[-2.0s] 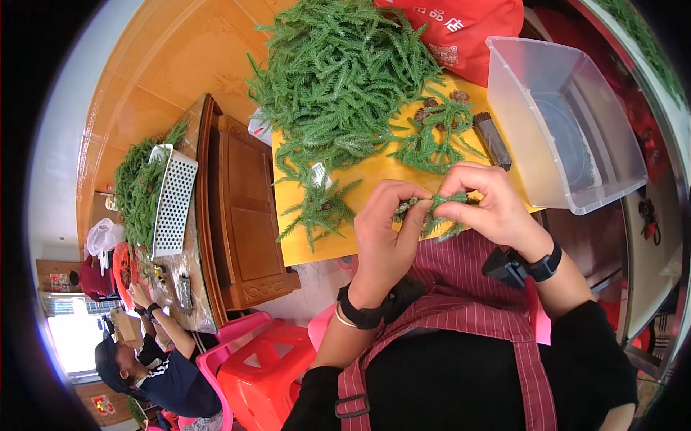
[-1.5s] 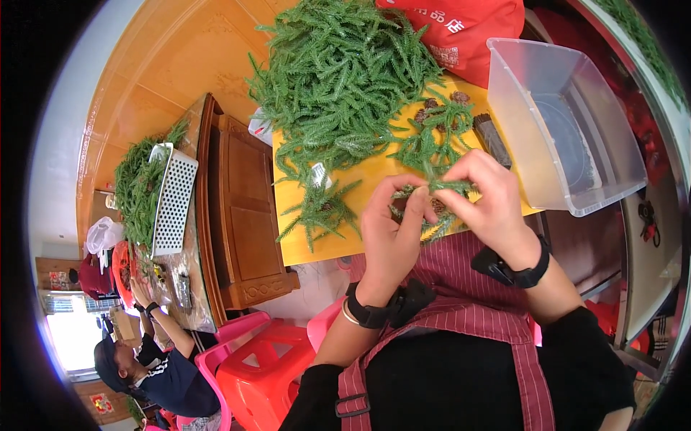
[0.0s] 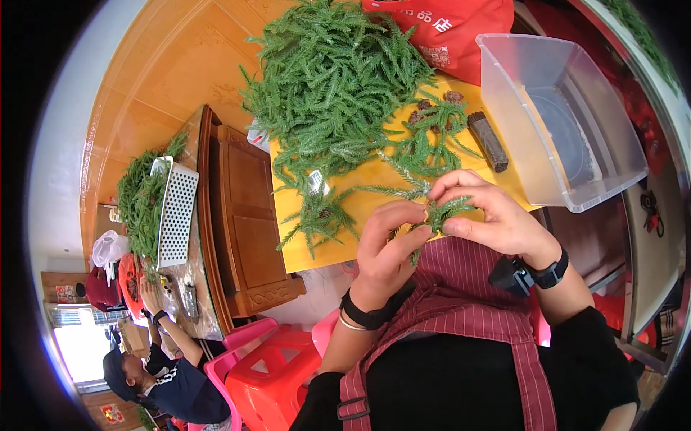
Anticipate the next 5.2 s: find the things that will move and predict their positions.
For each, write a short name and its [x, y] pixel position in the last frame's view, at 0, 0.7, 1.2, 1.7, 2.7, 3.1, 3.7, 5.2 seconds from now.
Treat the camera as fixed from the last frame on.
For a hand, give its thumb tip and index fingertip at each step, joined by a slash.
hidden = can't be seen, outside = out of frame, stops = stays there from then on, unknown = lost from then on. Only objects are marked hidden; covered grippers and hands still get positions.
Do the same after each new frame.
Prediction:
frosted green pine sprig with cone: [429, 207] [438, 201] [449, 212] [445, 202] [427, 187] [428, 187] [420, 179] [411, 171]
left hand: [427, 235]/[427, 228] [432, 225]/[430, 218] [435, 218]/[432, 211] [426, 218]/[421, 208] [436, 227]/[438, 223] [436, 235]/[441, 234] [428, 221]/[419, 194] [408, 204]/[402, 193]
right hand: [447, 231]/[443, 214] [452, 218]/[449, 211] [460, 212]/[457, 202] [463, 213]/[451, 190] [458, 224]/[460, 210] [458, 233]/[465, 216] [464, 206]/[462, 206] [426, 198]/[426, 183]

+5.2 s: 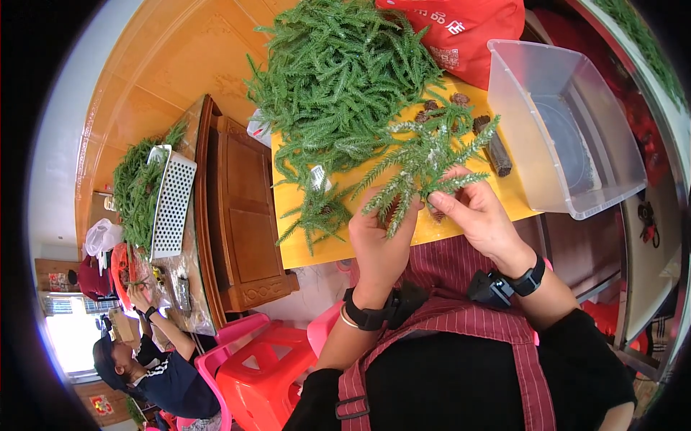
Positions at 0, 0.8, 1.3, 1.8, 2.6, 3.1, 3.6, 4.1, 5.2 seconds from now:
frosted green pine sprig with cone: [419, 170] [446, 203] [451, 224] [433, 204] [406, 180] [403, 172] [401, 168] [404, 169] [395, 175]
left hand: [414, 203]/[408, 192] [413, 215]/[415, 199] [414, 222]/[417, 201] [417, 214]/[414, 199] [420, 207]/[416, 193] [417, 205]/[413, 192] [418, 204]/[413, 191] [415, 208]/[411, 196] [400, 210]/[402, 205]
right hand: [432, 198]/[433, 183] [450, 199]/[432, 180] [442, 195]/[434, 187] [448, 200]/[438, 182] [436, 200]/[434, 187] [432, 205]/[429, 193] [443, 193]/[434, 193] [433, 202]/[426, 195] [439, 176]/[424, 159]

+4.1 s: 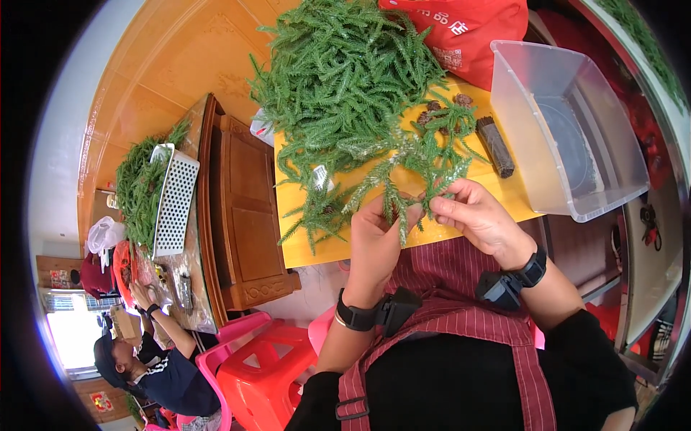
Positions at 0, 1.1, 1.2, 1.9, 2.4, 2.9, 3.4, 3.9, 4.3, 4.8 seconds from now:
frosted green pine sprig with cone: [406, 169] [398, 176] [396, 176] [359, 181] [330, 181] stops
green artificial pine sprig: [428, 151] [428, 151] [428, 151] [428, 151] [428, 151] [431, 154] [439, 144] [445, 184] [435, 189] [442, 191]
left hand: [417, 209]/[412, 197] [401, 210]/[403, 205] [398, 211]/[401, 206] [322, 214]/[339, 224] [320, 217]/[333, 236] [352, 198]/[362, 198] [371, 193]/[380, 196] [421, 207]/[420, 182] [413, 212]/[411, 196] [406, 208]/[409, 196]
right hand: [435, 203]/[428, 195] [441, 177]/[426, 159] [436, 179]/[424, 159] [397, 200]/[384, 184] [394, 189]/[400, 184] [454, 179]/[454, 164] [461, 153]/[461, 157] [467, 166]/[445, 163] [459, 184]/[442, 143] [455, 175]/[446, 149]

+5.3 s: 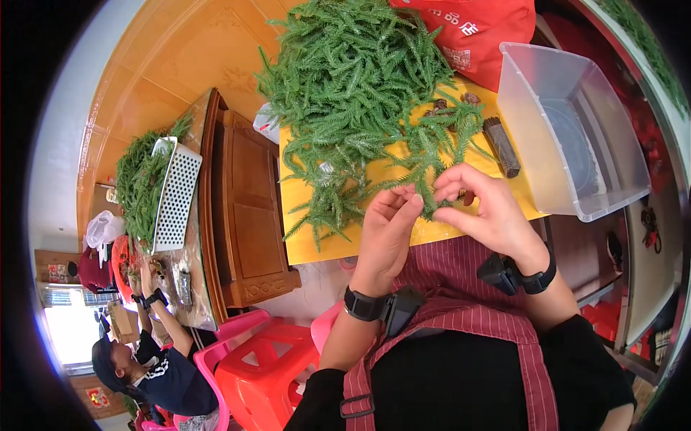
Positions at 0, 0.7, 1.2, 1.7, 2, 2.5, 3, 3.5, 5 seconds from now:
green artificial pine sprig: [430, 178] [425, 187] [423, 186] [419, 188] [439, 177] [436, 177] [431, 182] [426, 186] [435, 194]
left hand: [414, 199]/[409, 186] [435, 213]/[427, 201] [430, 207]/[423, 195] [430, 208]/[423, 199] [402, 199]/[401, 198] [419, 209]/[386, 174] [417, 201]/[394, 165] [402, 197]/[371, 173] [429, 214]/[424, 203]
right hand: [443, 210]/[443, 188] [447, 202]/[434, 182] [450, 192]/[437, 181] [440, 211]/[431, 181] [457, 190]/[452, 158] [467, 179]/[457, 150] [461, 190]/[451, 163] [455, 203]/[450, 168] [456, 198]/[440, 181]

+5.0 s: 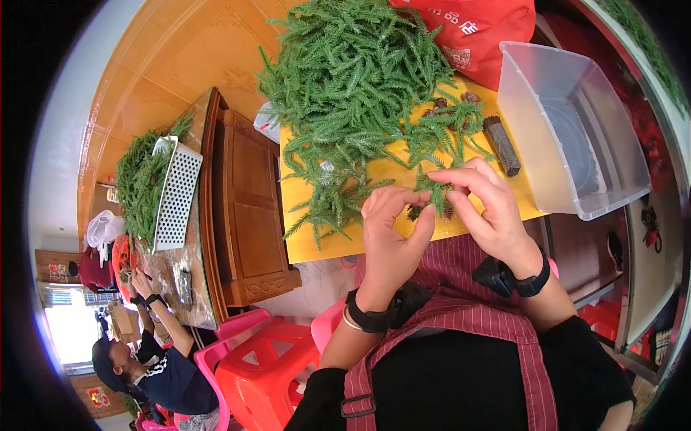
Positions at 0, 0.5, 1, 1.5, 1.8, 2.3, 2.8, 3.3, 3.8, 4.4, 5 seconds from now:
green artificial pine sprig: [434, 192] [433, 200] [437, 203] [421, 189] [371, 179] [372, 180] [409, 182] [415, 181] [416, 181] [427, 188] [425, 202]
small brown pine cone with wire: [447, 210] [447, 210] [447, 210] [447, 210] [447, 210] [450, 201] [451, 217] [448, 215] [440, 219] [433, 205] [430, 211]
left hand: [429, 212]/[424, 201] [422, 208]/[426, 198] [426, 222]/[434, 191] [422, 218]/[419, 189] [360, 201]/[358, 181] [363, 197]/[359, 183] [388, 197]/[389, 183] [408, 206]/[405, 197] [403, 205]/[396, 192] [411, 208]/[405, 201] [414, 210]/[409, 207]
right hand: [455, 196]/[439, 179] [451, 202]/[442, 184] [453, 198]/[443, 177] [460, 194]/[451, 174] [483, 178]/[480, 167] [446, 206]/[458, 189] [460, 229]/[454, 201] [451, 228]/[449, 198] [444, 229]/[444, 209] [437, 219]/[438, 194] [441, 219]/[429, 193]

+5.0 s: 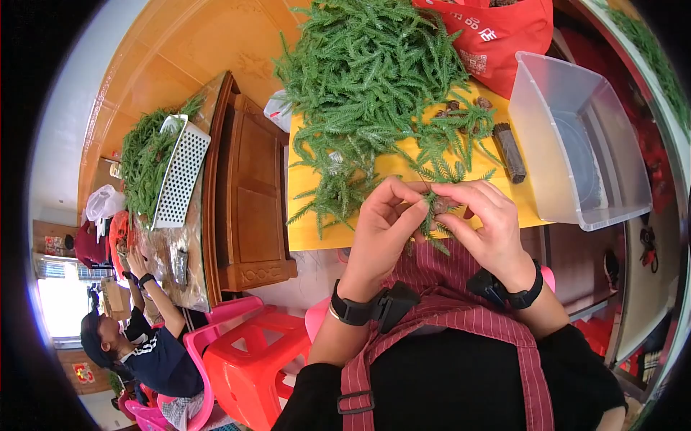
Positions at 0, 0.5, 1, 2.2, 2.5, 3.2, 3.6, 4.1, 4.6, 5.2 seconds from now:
green artificial pine sprig: [434, 197] [437, 199] [442, 206] [451, 244] [450, 245] [446, 211] [450, 192] [451, 203] [448, 209] [448, 210]
small brown pine cone with wire: [441, 205] [443, 208] hidden hidden hidden hidden hidden hidden [439, 223] [434, 222]
left hand: [422, 204]/[417, 201] [426, 209]/[418, 206] [431, 223]/[422, 219] [450, 254]/[443, 249] [450, 259]/[445, 253] [445, 238]/[438, 231] [452, 213]/[446, 212] [444, 219]/[407, 152] [458, 240]/[444, 202] [463, 223]/[452, 197]
right hand: [448, 216]/[439, 189] [453, 214]/[446, 188] [457, 219]/[446, 199] [470, 259]/[470, 239] [474, 258]/[475, 241] [468, 224]/[473, 215] [471, 196]/[477, 191] [483, 208]/[489, 201] [479, 213]/[484, 206] [474, 207]/[481, 195]

